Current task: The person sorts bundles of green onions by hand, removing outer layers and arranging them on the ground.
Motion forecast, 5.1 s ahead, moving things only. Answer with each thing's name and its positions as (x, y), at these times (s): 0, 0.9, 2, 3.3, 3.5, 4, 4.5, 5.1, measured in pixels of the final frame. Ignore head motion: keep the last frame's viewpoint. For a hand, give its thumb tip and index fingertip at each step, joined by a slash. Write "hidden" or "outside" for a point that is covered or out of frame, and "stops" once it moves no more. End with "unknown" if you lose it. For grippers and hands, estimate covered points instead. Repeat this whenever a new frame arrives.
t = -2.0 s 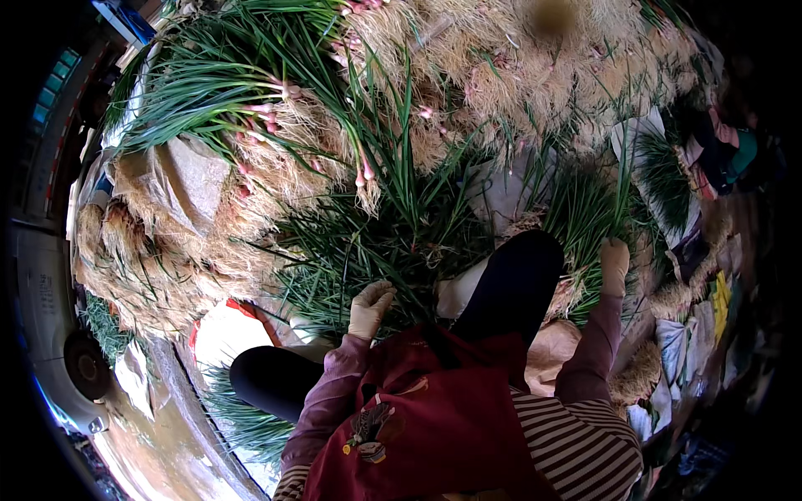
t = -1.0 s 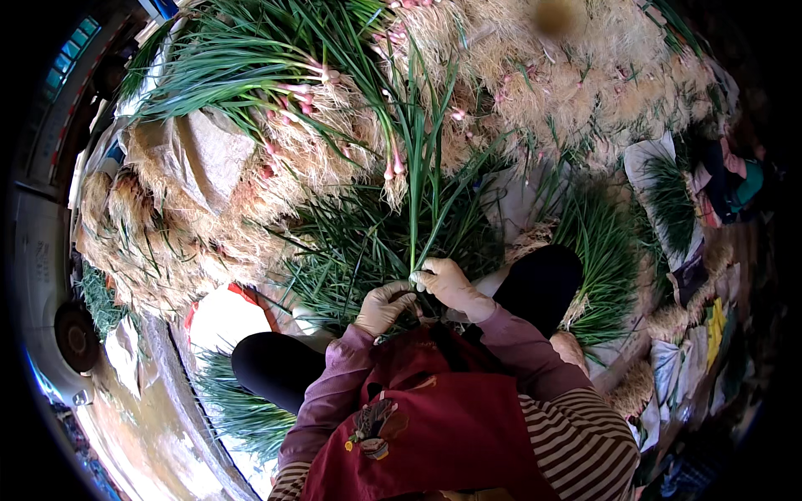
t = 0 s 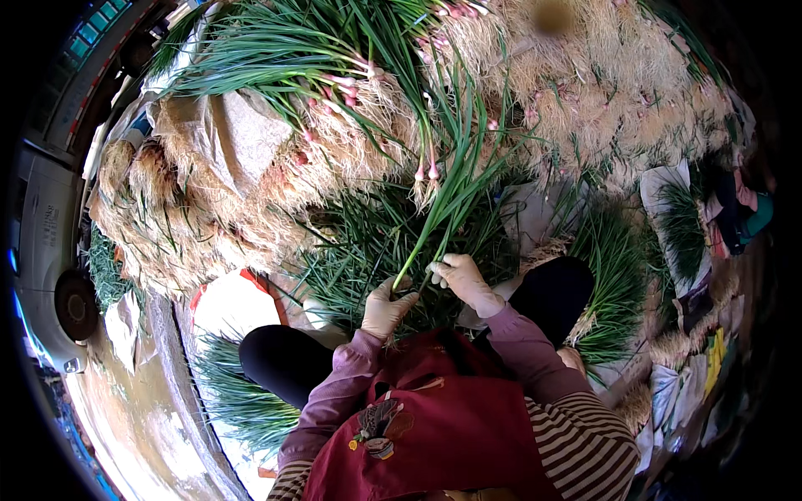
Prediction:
bunch of green onions: (441, 213) (459, 246) (257, 242) (275, 217) (272, 217) (249, 233) (257, 211) (255, 211)
thin green onion: hidden hidden hidden (303, 189) (301, 193) (262, 209) (574, 75) hidden
left hand: (415, 294)/(410, 280) (427, 314)/(429, 320) (314, 265)/(326, 265) (326, 240)/(328, 239) (328, 247)/(331, 243) (290, 246)/(297, 244) (298, 230)/(315, 229) (305, 227)/(310, 218)
right hand: (432, 267)/(430, 271) (426, 306)/(431, 306) (348, 281)/(351, 274) (325, 225)/(332, 232) (342, 196)/(339, 209) (367, 281)/(374, 261) (552, 154)/(547, 151) (307, 116)/(320, 107)

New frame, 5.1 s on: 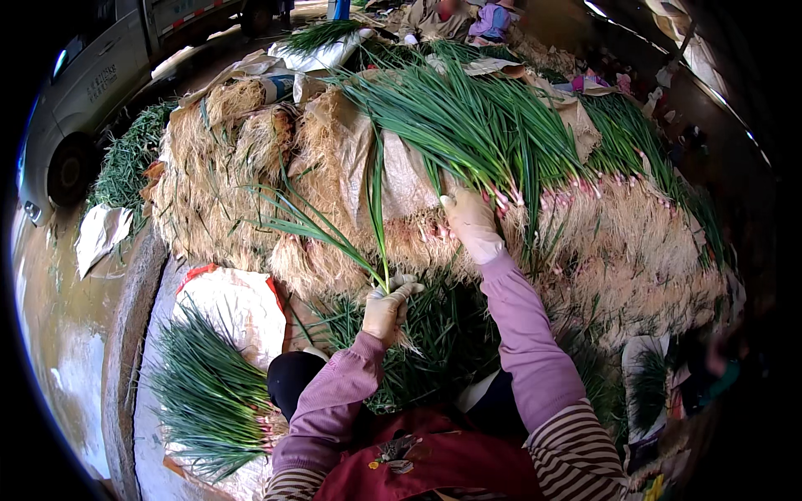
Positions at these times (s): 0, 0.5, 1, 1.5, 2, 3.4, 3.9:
bunch of green onions: (357, 244) (379, 243) (365, 240) (374, 245) (388, 245) (395, 256) (368, 239)
pair of green onions: (533, 210) (533, 210) (533, 210) (533, 210) (525, 232) hidden hidden
left hand: (408, 284)/(413, 279) (412, 291)/(416, 303) (405, 286)/(414, 287) (407, 295)/(413, 304) (429, 306)/(434, 297) (421, 318)/(431, 330) (397, 295)/(410, 295)
right hand: (447, 199)/(455, 197) (415, 284)/(419, 285) (456, 185)/(458, 185) (435, 318)/(444, 321) (497, 290)/(494, 292) (415, 296)/(411, 299) (491, 215)/(490, 213)

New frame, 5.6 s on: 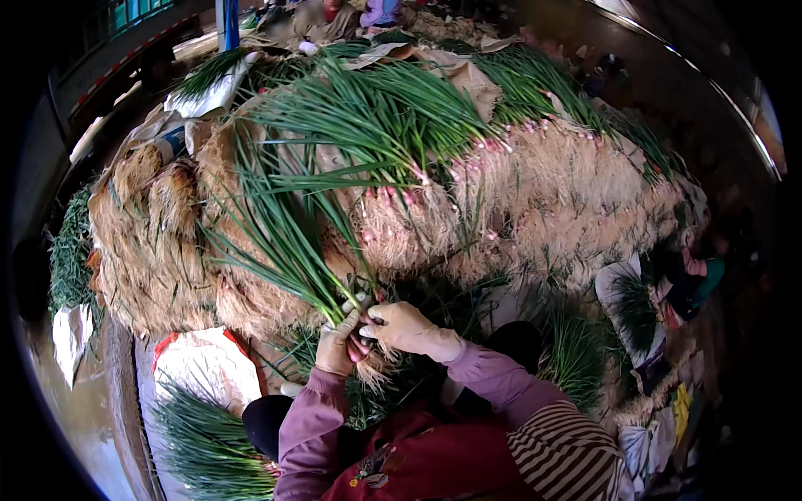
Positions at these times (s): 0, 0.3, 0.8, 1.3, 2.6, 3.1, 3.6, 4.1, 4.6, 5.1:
bunch of green onions: (298, 263) (306, 246) (314, 245) (318, 248) (309, 274) (305, 275) (299, 259) (315, 266) (286, 267) (300, 266)
long green onion: (341, 225) (553, 93) hidden hidden hidden hidden hidden hidden hidden hidden
left hand: (361, 306)/(369, 297) (365, 300)/(366, 292) (384, 283)/(385, 289) (380, 295)/(388, 295) (377, 304)/(374, 288) (372, 319)/(375, 320) (364, 309)/(363, 297) (379, 302)/(383, 309) (359, 307)/(362, 312) (368, 298)/(373, 291)
right hand: (382, 312)/(383, 308) (602, 170)/(603, 160) (492, 182)/(492, 173) (417, 279)/(423, 274) (403, 298)/(405, 290) (362, 288)/(364, 289) (427, 164)/(434, 157) (382, 295)/(391, 298) (401, 302)/(404, 298) (395, 275)/(403, 271)

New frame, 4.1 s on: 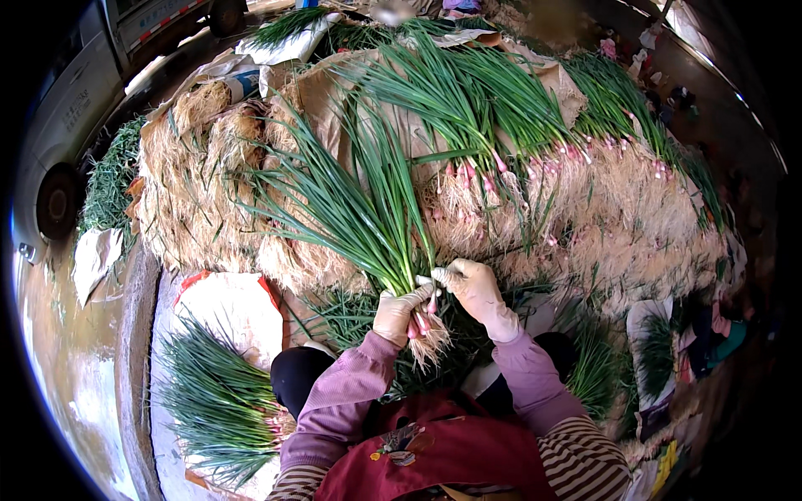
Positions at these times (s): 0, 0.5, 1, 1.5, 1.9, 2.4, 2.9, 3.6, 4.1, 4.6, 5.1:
bunch of green onions: (373, 235) (344, 230) (358, 232) (350, 230) (356, 224) (363, 238) (372, 233) (366, 234) (347, 226) (352, 232) (357, 234)
left hand: (430, 284)/(432, 291) (409, 284)/(411, 290) (420, 277)/(426, 272) (407, 282)/(410, 291) (422, 284)/(421, 273) (422, 292)/(422, 293) (425, 296)/(432, 286) (420, 298)/(424, 309) (406, 287)/(407, 283) (414, 284)/(425, 278) (409, 291)/(416, 290)
right hand: (434, 277)/(441, 282) (448, 289)/(452, 285) (452, 260)/(460, 257) (437, 273)/(442, 274) (498, 159)/(500, 155) (450, 271)/(453, 267) (457, 274)/(462, 266) (433, 268)/(437, 271) (466, 151)/(475, 151) (449, 164)/(459, 163) (433, 244)/(439, 248)

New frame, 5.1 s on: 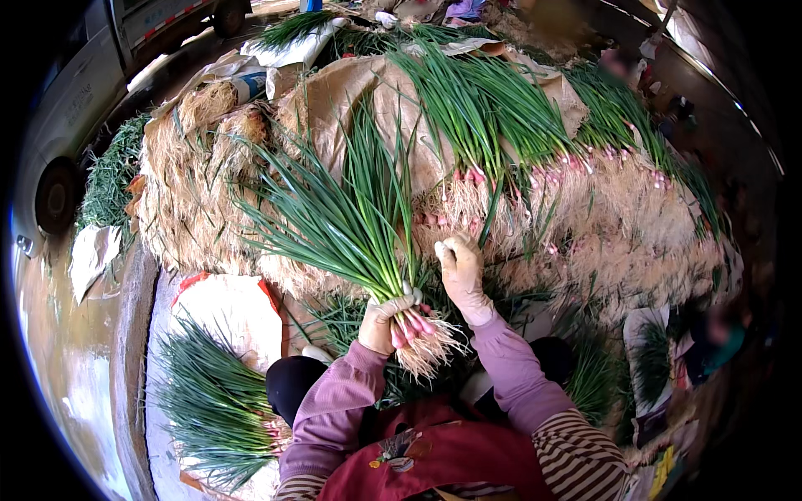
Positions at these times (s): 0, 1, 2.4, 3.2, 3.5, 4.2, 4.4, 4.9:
bunch of green onions: (361, 240) (368, 239) (369, 233) (374, 239) (379, 243) (383, 244) (387, 243) (395, 241)
slender green onion: hidden hidden hidden (472, 163) (439, 217) (425, 243) (456, 207) (447, 239)
left hand: (412, 298)/(418, 298) (421, 304)/(422, 313) (424, 304)/(423, 301) (430, 295)/(434, 289) (436, 292)/(440, 297) (439, 300)/(440, 301) (443, 296)/(444, 302) (434, 301)/(449, 307)
right hand: (435, 252)/(441, 256) (414, 267)/(416, 268) (500, 165)/(505, 161) (469, 198)/(462, 202) (449, 266)/(441, 258) (456, 269)/(465, 256) (464, 264)/(465, 261) (467, 288)/(460, 280)

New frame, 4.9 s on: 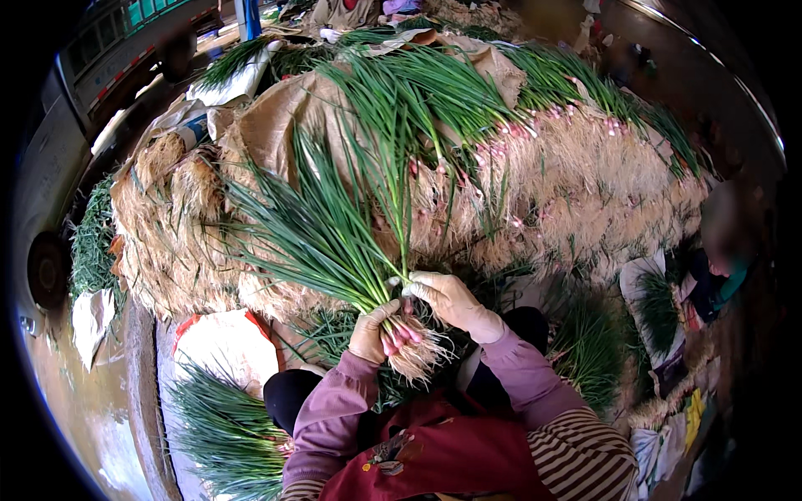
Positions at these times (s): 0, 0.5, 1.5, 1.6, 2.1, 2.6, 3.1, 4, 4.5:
bunch of green onions: (338, 253) (332, 260) (332, 280) (332, 275) (308, 272) (327, 262) (342, 269) (282, 271) (314, 272)
slender green onion: (386, 238) (594, 322) hidden hidden hidden hidden hidden hidden hidden
left hand: (390, 301)/(408, 303) (382, 305)/(383, 278) (391, 341)/(390, 324) (393, 337)/(393, 325) (385, 332)/(382, 320) (389, 319)/(392, 290) (402, 323)/(409, 330) (361, 327)/(354, 314) (388, 321)/(391, 301)
right hand: (417, 281)/(409, 274) (583, 332)/(583, 336) (392, 294)/(387, 299) (396, 289)/(388, 297) (440, 192)/(438, 191) (413, 307)/(413, 305) (416, 272)/(411, 261) (400, 168)/(412, 162) (397, 296)/(399, 303)

